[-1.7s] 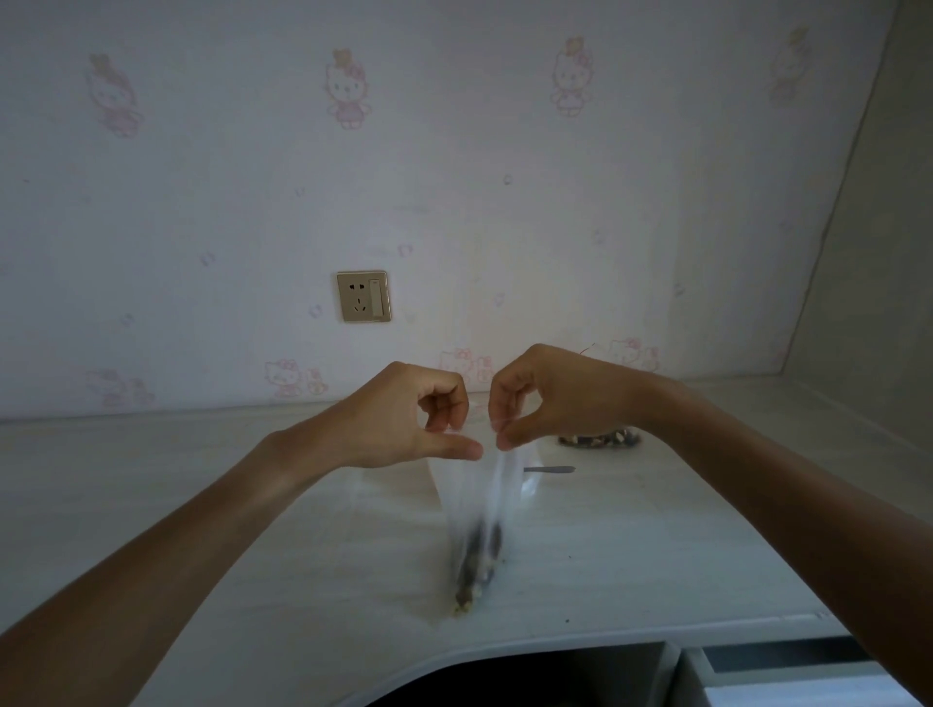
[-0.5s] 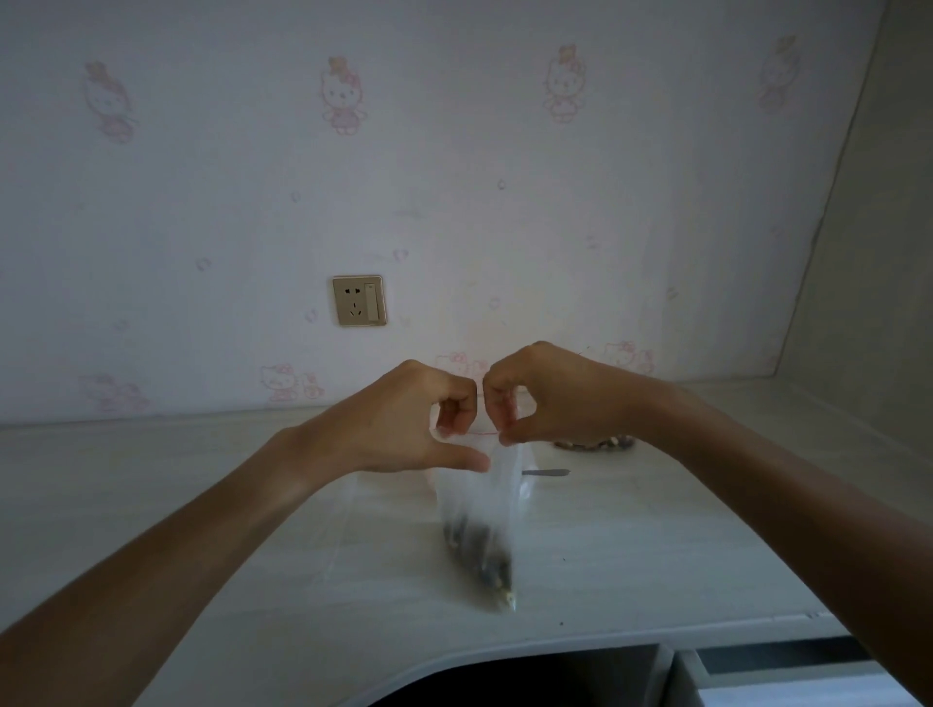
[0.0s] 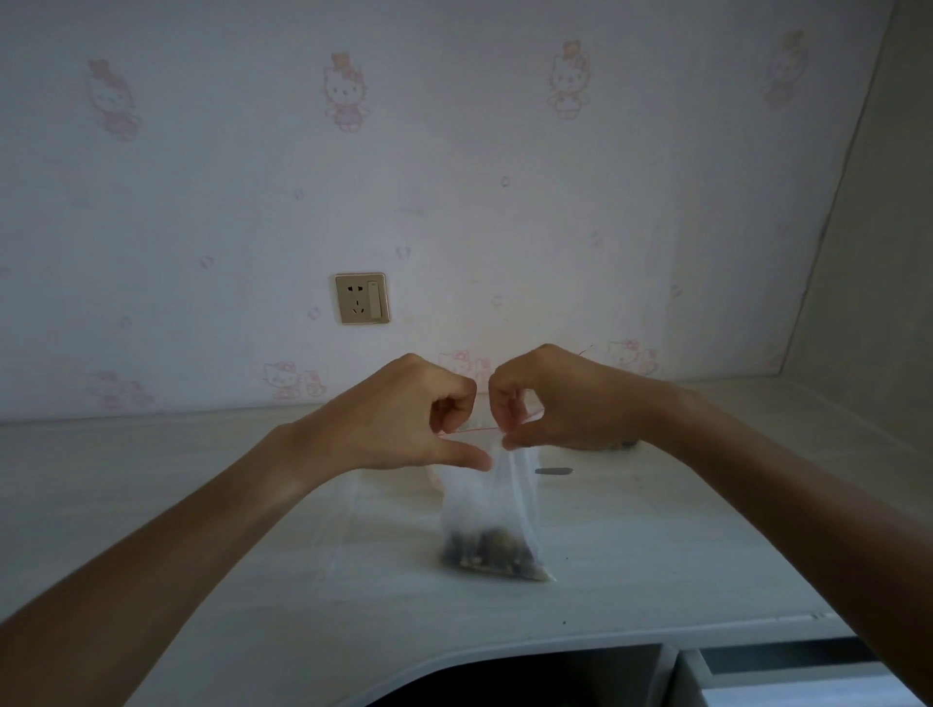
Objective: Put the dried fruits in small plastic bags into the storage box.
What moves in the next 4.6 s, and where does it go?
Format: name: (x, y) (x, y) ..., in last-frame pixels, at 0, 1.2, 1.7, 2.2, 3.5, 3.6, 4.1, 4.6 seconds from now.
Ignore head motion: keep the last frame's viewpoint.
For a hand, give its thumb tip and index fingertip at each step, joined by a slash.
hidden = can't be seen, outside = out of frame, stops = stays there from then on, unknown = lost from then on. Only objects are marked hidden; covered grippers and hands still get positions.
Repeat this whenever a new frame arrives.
filled small zip bag of dried fruit: (491, 509) (483, 500) (493, 482) (630, 403) (591, 404) stops
small clear zip bag with red seal: hidden (306, 478) (306, 478) (306, 478) (306, 478) (306, 478) (311, 507) (401, 512)
left hand: (495, 464)/(449, 428) (458, 510)/(451, 465) (465, 458)/(474, 473) (516, 541)/(524, 528) (372, 485)/(373, 493) (326, 472)/(324, 474) (290, 496)/(281, 503) (382, 482)/(370, 485)
right hand: (506, 444)/(506, 429) (507, 486)/(524, 431) (521, 485)/(501, 511) (650, 406)/(636, 418) (419, 549)/(406, 522) (394, 562)/(382, 539) (389, 561)/(386, 542) (451, 463)/(435, 460)

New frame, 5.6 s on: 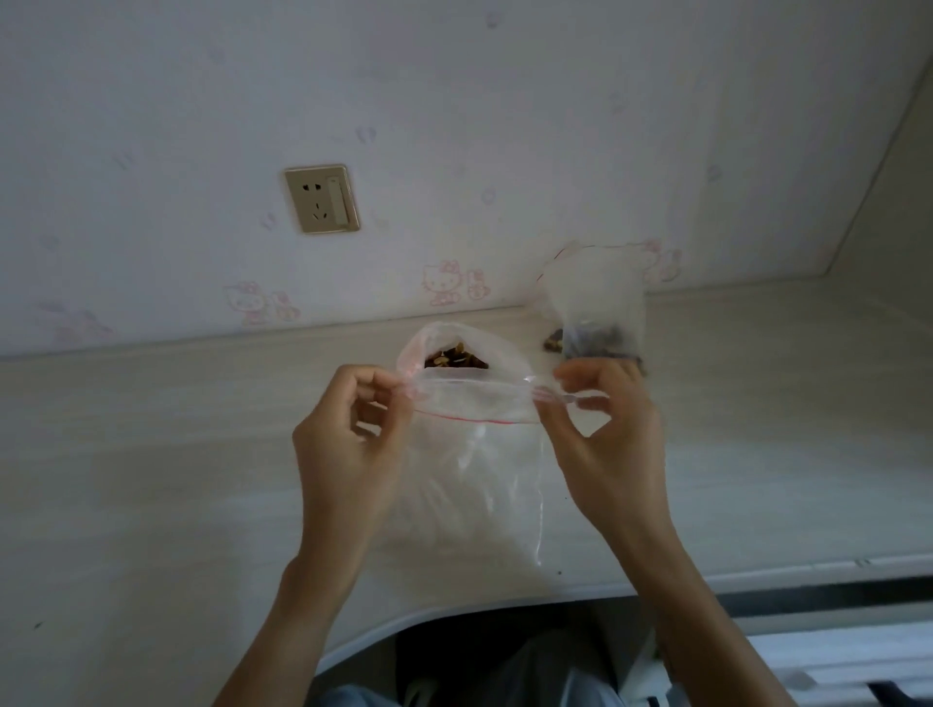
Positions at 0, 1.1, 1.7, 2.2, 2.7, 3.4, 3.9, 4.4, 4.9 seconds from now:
small clear zip bag with red seal: (469, 459) (481, 431) (478, 439) (478, 450) (478, 472) (484, 451) (488, 457) (483, 478) (479, 462)
left hand: (405, 390)/(398, 388) (441, 434)/(449, 424) (419, 436)/(407, 455) (422, 456)/(437, 453) (412, 461)/(402, 479) (426, 451)/(413, 452) (434, 465)/(440, 444) (414, 459)/(411, 477) (467, 469)/(445, 469)
right hand: (539, 392)/(552, 382) (526, 417)/(517, 421) (543, 426)/(553, 429) (533, 454)/(521, 443) (542, 447)/(558, 469) (542, 443)/(549, 446) (538, 456)/(539, 463) (541, 449)/(529, 455) (512, 459)/(511, 458)

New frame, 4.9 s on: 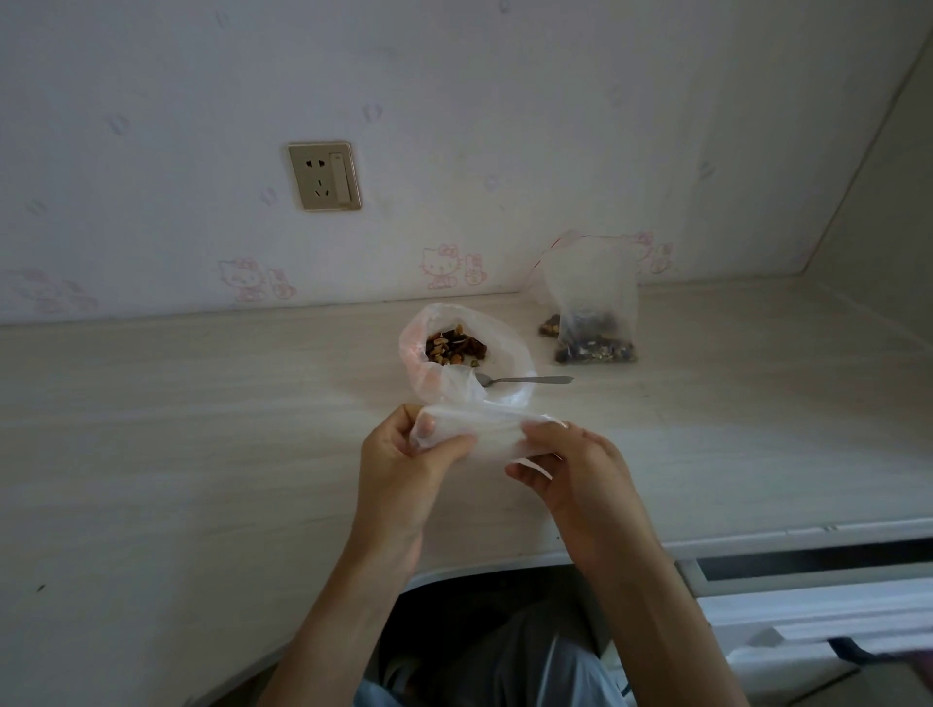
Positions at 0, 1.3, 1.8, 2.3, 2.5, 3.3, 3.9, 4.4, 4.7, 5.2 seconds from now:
small clear zip bag with red seal: (485, 433) (504, 426) (492, 442) (482, 459) (481, 461) (498, 465) stops
metal spoon: (522, 379) (522, 379) (522, 379) (522, 379) (522, 379) (520, 400) (517, 350) (500, 312) (488, 325) (490, 317)
left hand: (473, 440)/(452, 439) (498, 436)/(483, 403) (490, 463)/(477, 392) (482, 496)/(463, 441) (496, 510)/(468, 445) (440, 393)/(433, 400) (435, 334)/(423, 367) (419, 359)/(423, 329) (414, 364)/(421, 326) (436, 370)/(409, 398)
right hand: (517, 431)/(515, 430) (515, 424)/(545, 444) (529, 436)/(484, 435) (486, 490)/(493, 447) (484, 491)/(485, 443) (530, 384)/(531, 392) (521, 355)/(524, 358) (528, 321)/(510, 340) (514, 331)/(497, 351) (514, 326)/(498, 342)

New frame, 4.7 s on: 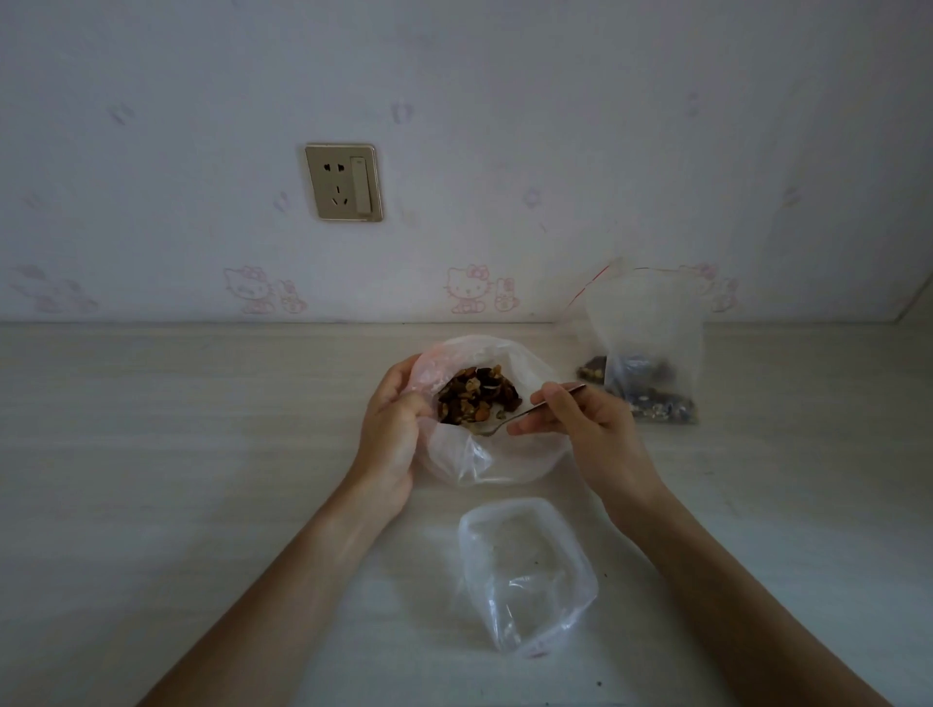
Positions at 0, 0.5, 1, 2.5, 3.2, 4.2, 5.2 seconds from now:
metal spoon: (531, 410) (534, 399) (513, 413) (509, 395) (613, 490) (736, 569) (514, 399)
left hand: (428, 408)/(440, 364) (453, 417)/(419, 447) (431, 410)/(414, 422) (428, 375)/(418, 374) (485, 486)/(461, 497) (473, 467)/(459, 484) (444, 362)/(440, 368)
right hand: (552, 382)/(529, 404) (553, 376)/(532, 394) (541, 388)/(518, 408) (560, 377)/(537, 384) (666, 414)/(626, 425) (697, 459)/(654, 466) (552, 390)/(530, 398)

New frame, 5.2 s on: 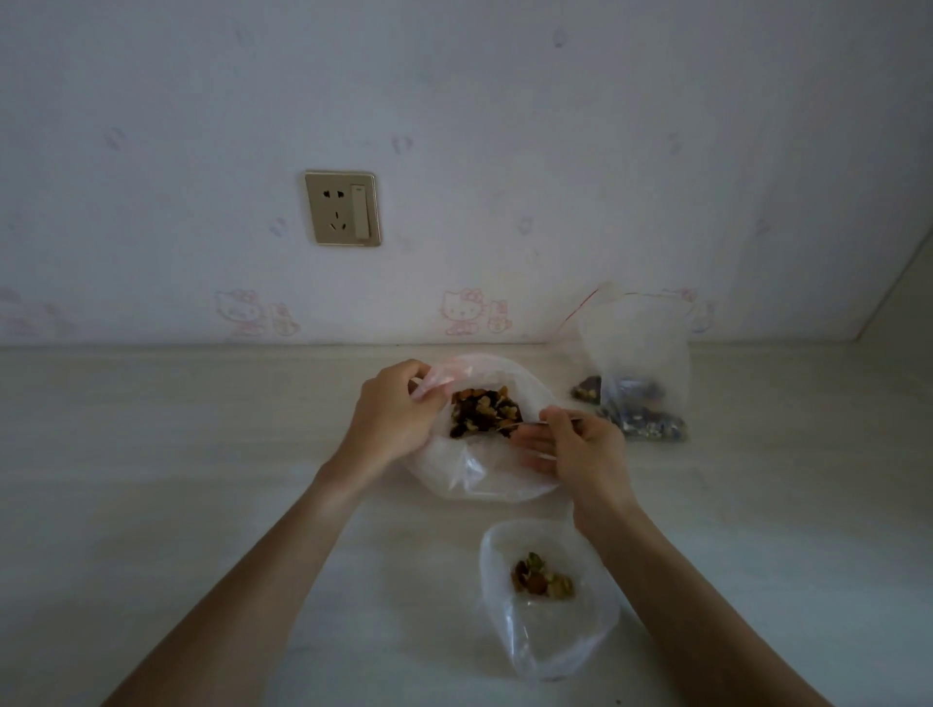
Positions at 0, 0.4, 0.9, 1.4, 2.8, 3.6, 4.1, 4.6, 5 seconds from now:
metal spoon: (531, 424) (529, 418) (545, 400) (620, 492) (569, 450) (531, 437) (523, 428) (523, 427) (533, 429)
left hand: (445, 384)/(442, 391) (445, 383)/(442, 383) (450, 369)/(415, 353) (543, 560)/(475, 544) (425, 433)/(382, 460) (449, 400)/(435, 434) (453, 389)/(457, 406) (444, 380)/(456, 395) (443, 382)/(455, 399)
right hand: (552, 411)/(531, 419) (553, 407)/(536, 411) (587, 391)/(560, 396) (685, 472)/(645, 483) (618, 428)/(586, 444) (554, 410)/(534, 432) (561, 408)/(538, 421) (555, 406)/(526, 429) (552, 410)/(525, 435)

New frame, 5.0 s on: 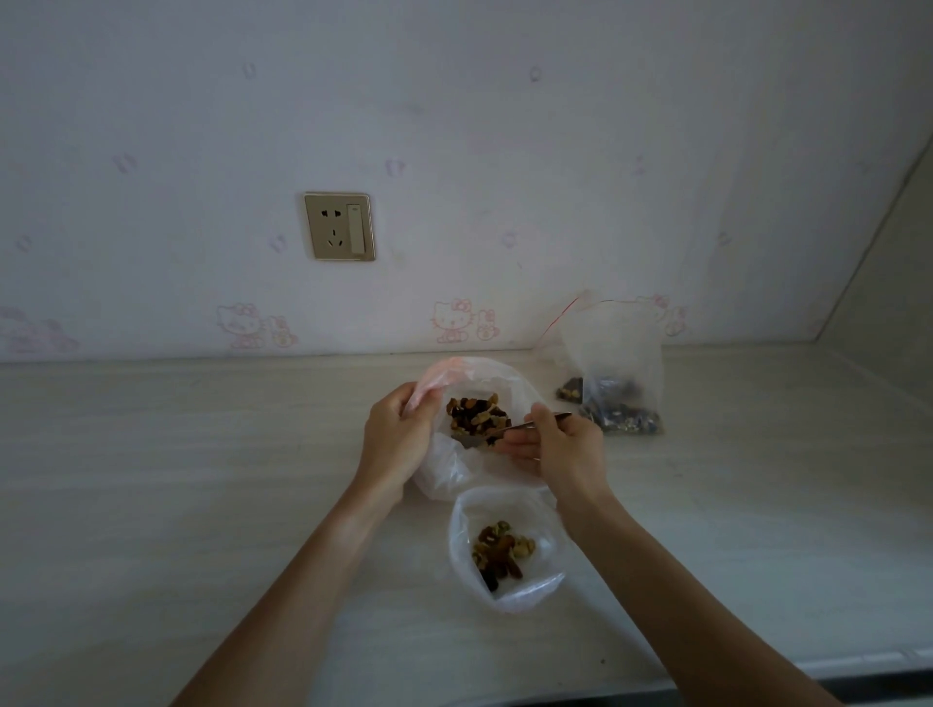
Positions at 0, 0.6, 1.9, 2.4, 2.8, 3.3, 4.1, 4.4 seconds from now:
metal spoon: (520, 426) (523, 423) (572, 432) (586, 534) (595, 481) (531, 427) (522, 423) (523, 421)
left hand: (437, 384)/(448, 400) (437, 387)/(444, 410) (439, 420)/(429, 411) (473, 492)/(476, 502) (483, 479)/(468, 493) (445, 411)/(392, 411) (432, 419)/(433, 415) (426, 417)/(427, 424)
right hand: (538, 408)/(514, 431) (542, 410)/(525, 416) (614, 414)/(589, 425) (617, 533)/(586, 524) (640, 466)/(615, 471) (561, 410)/(540, 424) (544, 408)/(527, 420) (543, 411)/(530, 415)

